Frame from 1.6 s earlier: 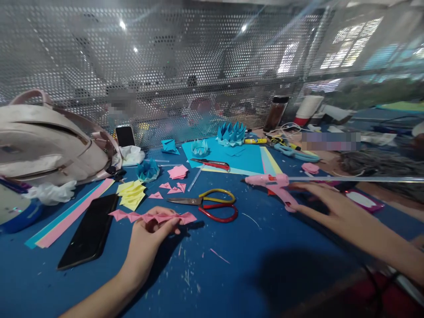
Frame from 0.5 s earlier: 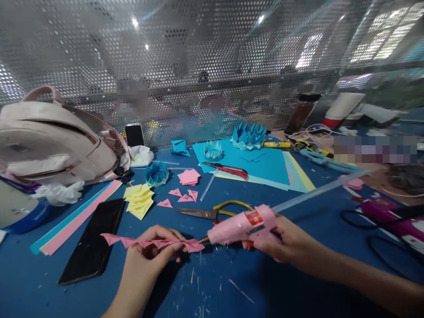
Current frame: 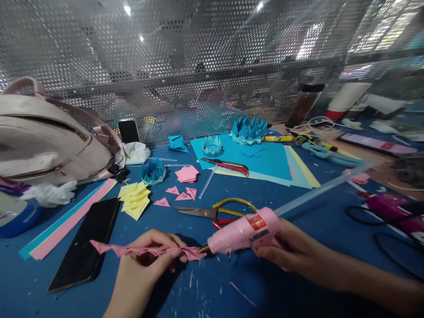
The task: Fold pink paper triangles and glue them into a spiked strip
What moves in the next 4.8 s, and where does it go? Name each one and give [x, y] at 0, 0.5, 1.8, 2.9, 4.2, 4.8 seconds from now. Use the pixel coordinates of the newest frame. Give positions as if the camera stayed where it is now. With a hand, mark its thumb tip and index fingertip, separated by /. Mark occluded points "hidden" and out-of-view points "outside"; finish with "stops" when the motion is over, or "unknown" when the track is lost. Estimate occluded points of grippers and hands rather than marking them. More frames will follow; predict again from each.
pink spiked paper strip: [147, 251] [147, 251] [147, 245] [147, 243] [145, 240] [144, 244]
pink hot glue gun: [248, 231] [249, 232] [251, 229] [252, 231] [251, 229] [273, 186]
left hand: [180, 245]/[177, 253] [180, 243]/[177, 251] [181, 238]/[176, 247] [180, 237]/[175, 248] [173, 233]/[168, 241] [176, 239]/[173, 244]
right hand: [253, 246]/[258, 250] [255, 246]/[264, 252] [258, 242]/[265, 251] [256, 250]/[267, 260] [255, 249]/[270, 257] [272, 199]/[275, 210]

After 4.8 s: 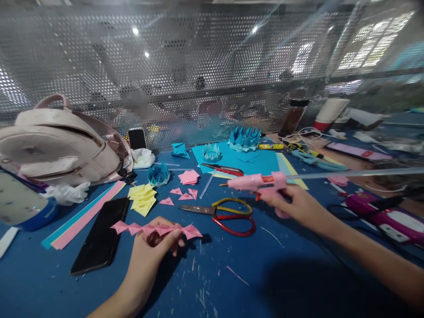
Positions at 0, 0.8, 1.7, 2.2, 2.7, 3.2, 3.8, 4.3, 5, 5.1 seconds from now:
pink spiked paper strip: [156, 230] [155, 231] [150, 238] [150, 238] [153, 233] [156, 236] [155, 234] [158, 233] [154, 236] [154, 234]
pink hot glue gun: [262, 185] [304, 197] stops
folded pink paper triangle: [193, 193] [193, 193] [191, 192] [192, 189] [205, 231] [205, 237] [202, 240] [202, 243] stops
left hand: [182, 226]/[179, 231] [183, 230]/[179, 235] [181, 239]/[176, 243] [180, 237]/[177, 242] [182, 231]/[178, 239] [184, 234]/[180, 242] [185, 234]/[182, 242] [192, 242]/[183, 234] [190, 237]/[186, 248] [191, 238]/[186, 249]
right hand: [260, 194]/[264, 205] [312, 209]/[308, 208] [189, 192]/[189, 187] [193, 191]/[193, 189] [205, 234]/[212, 227] [202, 236]/[209, 233] [202, 238]/[206, 239] [200, 241]/[205, 241] [198, 244]/[203, 244] [198, 246]/[203, 242]

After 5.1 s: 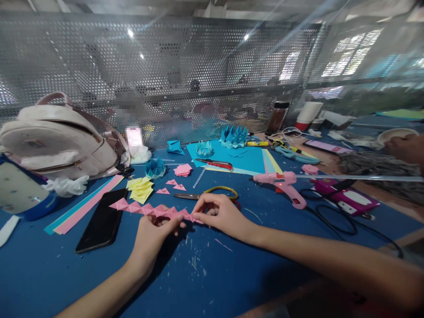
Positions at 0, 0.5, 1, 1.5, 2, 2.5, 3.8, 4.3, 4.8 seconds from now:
pink spiked paper strip: [154, 210] [150, 210] [150, 214] [151, 255] [183, 272] [181, 246] [161, 211] [156, 213] [155, 222]
folded pink paper triangle: [193, 218] [191, 222] [193, 223] [195, 223] [197, 228] stops
left hand: [185, 213]/[181, 223] [187, 212]/[180, 221] [187, 216]/[178, 221] [186, 228]/[190, 229] [193, 248]/[196, 247] [188, 238]/[195, 238] [189, 217]/[183, 235] [191, 219]/[184, 231] [192, 225]/[188, 231]
right hand: [191, 217]/[195, 216] [188, 222]/[194, 220] [188, 225]/[192, 221] [195, 220]/[196, 214] [200, 223]/[195, 226] [196, 244]/[193, 225] [195, 225]/[199, 228] [193, 230]/[195, 230] [196, 229]/[198, 231]

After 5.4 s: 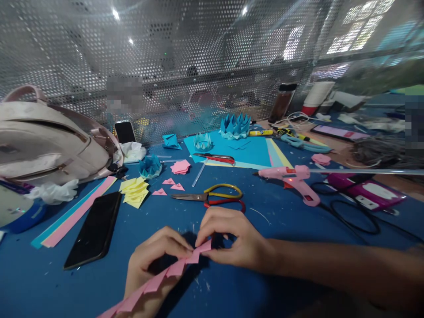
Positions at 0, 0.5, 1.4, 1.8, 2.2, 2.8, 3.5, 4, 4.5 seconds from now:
pink spiked paper strip: [159, 280] [163, 281] [151, 269] [147, 241] [143, 245] [134, 245] stops
folded pink paper triangle: [204, 247] [203, 246] [204, 230] [201, 228] [197, 232] [192, 227] [191, 228] [188, 223] [190, 224]
left hand: [192, 263]/[194, 263] [195, 257]/[196, 265] [198, 252]/[193, 246] [180, 224]/[180, 239] [191, 234]/[186, 240] [180, 225]/[177, 234] stops
right hand: [201, 251]/[198, 247] [199, 248]/[199, 254] [196, 236]/[198, 239] [196, 235]/[192, 223] [194, 237]/[193, 221] [202, 215]/[204, 209] [201, 218]/[206, 222] [215, 215]/[241, 244] outside/[336, 307]

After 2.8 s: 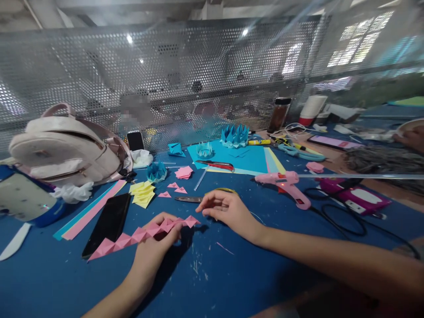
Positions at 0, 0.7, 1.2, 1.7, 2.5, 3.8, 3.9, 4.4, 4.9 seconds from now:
pink spiked paper strip: [144, 234] [145, 233] [143, 231] [143, 232] [140, 231] [145, 226] [145, 226] [145, 221] [148, 229]
pink hot glue gun: [283, 182] [283, 182] [283, 182] [283, 182] [283, 182] [276, 179] [268, 182] [222, 197] [224, 200]
left hand: [183, 219]/[180, 228] [182, 220]/[180, 229] [180, 217]/[178, 226] [181, 218]/[179, 227] [181, 219]/[181, 226] [181, 219]/[179, 222] [180, 219]/[178, 222] [180, 215]/[177, 220] [182, 223]/[181, 224]
right hand: [201, 210]/[203, 206] [201, 212]/[205, 217] [210, 206]/[233, 233] [312, 294]/[301, 275] [190, 225]/[188, 224] [274, 186]/[273, 190] unknown

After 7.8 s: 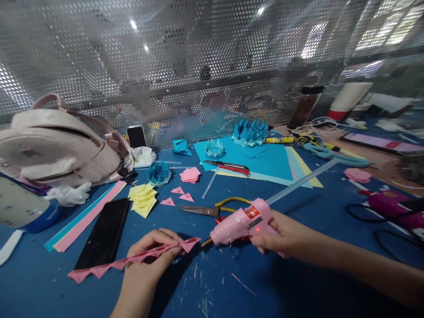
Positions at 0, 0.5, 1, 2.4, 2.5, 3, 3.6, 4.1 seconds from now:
pink spiked paper strip: [136, 259] [134, 257] [140, 254] [149, 264] [149, 264] [150, 263] [135, 253] [133, 251]
pink hot glue gun: [246, 223] [248, 221] [281, 180] [313, 205] stops
folded pink paper triangle: [191, 244] [190, 243] [196, 250] [207, 284] [207, 284] [207, 281] [192, 252] [188, 245]
folded pink paper triangle: [187, 197] [187, 197] [187, 197] [183, 198] [183, 197] [184, 197] [191, 208] [202, 233]
left hand: [181, 243]/[177, 249] [180, 242]/[177, 248] [185, 248]/[181, 253] [196, 276]/[192, 278] [196, 276]/[192, 280] [197, 274]/[192, 274] [183, 253]/[179, 252] [179, 249]/[175, 245]
right hand: [249, 237]/[251, 242] [255, 234]/[256, 247] [267, 190]/[273, 196] [178, 195]/[178, 189] [178, 197]/[179, 190] [179, 198]/[180, 192] [186, 211]/[192, 206] [200, 242]/[196, 227]

